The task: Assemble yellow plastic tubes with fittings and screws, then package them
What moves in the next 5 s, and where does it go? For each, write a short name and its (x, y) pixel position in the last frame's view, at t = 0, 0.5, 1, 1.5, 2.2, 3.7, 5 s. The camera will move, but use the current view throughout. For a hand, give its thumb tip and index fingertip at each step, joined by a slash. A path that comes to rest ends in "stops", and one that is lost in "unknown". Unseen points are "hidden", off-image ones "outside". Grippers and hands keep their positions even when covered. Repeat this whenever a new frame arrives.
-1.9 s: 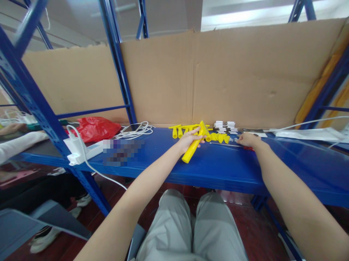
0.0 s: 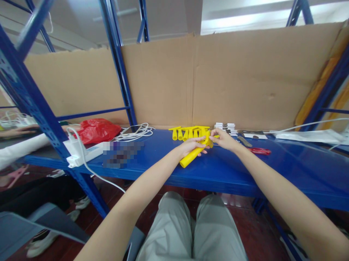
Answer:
yellow T-shaped plastic tube handle: (195, 152) (195, 152) (194, 149) (192, 146) (190, 147) stops
red-handled screwdriver: (252, 151) (252, 151) (252, 151) (245, 142) (237, 134) (232, 136) (229, 134)
left hand: (206, 147)/(208, 137) (206, 145)/(208, 135) (203, 142)/(203, 133) (198, 138)/(197, 129) (197, 138)/(195, 129) stops
right hand: (208, 137)/(211, 136) (208, 136)/(208, 135) (219, 125)/(219, 124) unknown

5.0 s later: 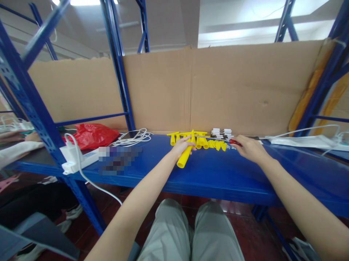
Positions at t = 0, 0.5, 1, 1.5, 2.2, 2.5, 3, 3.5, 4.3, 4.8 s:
right hand: (233, 143)/(230, 142) (233, 144)/(232, 143) (229, 146)/(229, 144) (229, 146)/(229, 145) (228, 147)/(229, 146) (228, 147)/(229, 146) (227, 148)/(229, 146) (228, 147)/(228, 146) (227, 147)/(228, 146) (227, 147)/(229, 149)

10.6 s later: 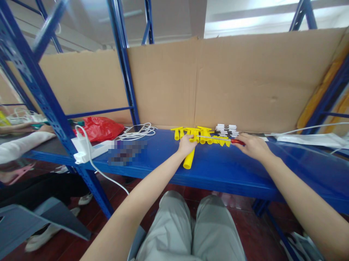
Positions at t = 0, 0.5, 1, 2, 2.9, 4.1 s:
right hand: (234, 142)/(234, 141) (234, 144)/(235, 143) (233, 144)/(233, 143) (232, 144)/(232, 144) (232, 144)/(231, 144) (233, 147)/(234, 148)

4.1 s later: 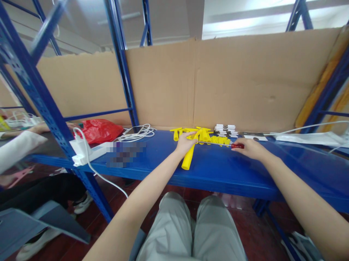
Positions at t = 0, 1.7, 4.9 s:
red-handled screwdriver: (227, 145) (234, 147) (234, 148)
right hand: (232, 147)/(233, 148) (242, 143)/(237, 143) (256, 139)/(267, 138)

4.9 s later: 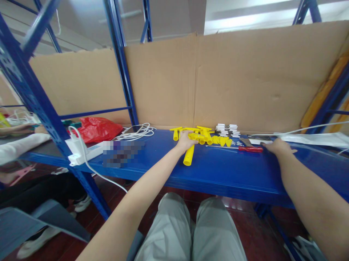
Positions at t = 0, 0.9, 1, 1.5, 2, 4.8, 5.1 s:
yellow T-shaped plastic tube handle: (191, 149) (188, 148) (189, 149) (192, 142) (186, 136) (205, 148) (206, 149)
black and white packaging card: (263, 143) (230, 115) (222, 119) (211, 128) (208, 131) (198, 134) (199, 133)
left hand: (198, 142)/(194, 132) (195, 137)/(184, 127) (193, 136)/(184, 127) (188, 133)/(185, 128) (178, 131)/(175, 128) (194, 131)/(189, 128) (192, 132)/(192, 129)
right hand: (260, 139)/(271, 138) (227, 121)/(232, 119) (222, 122)/(225, 121) (218, 129)/(217, 129) (215, 130)/(216, 130) (205, 131)/(208, 134) (208, 131)/(210, 133)

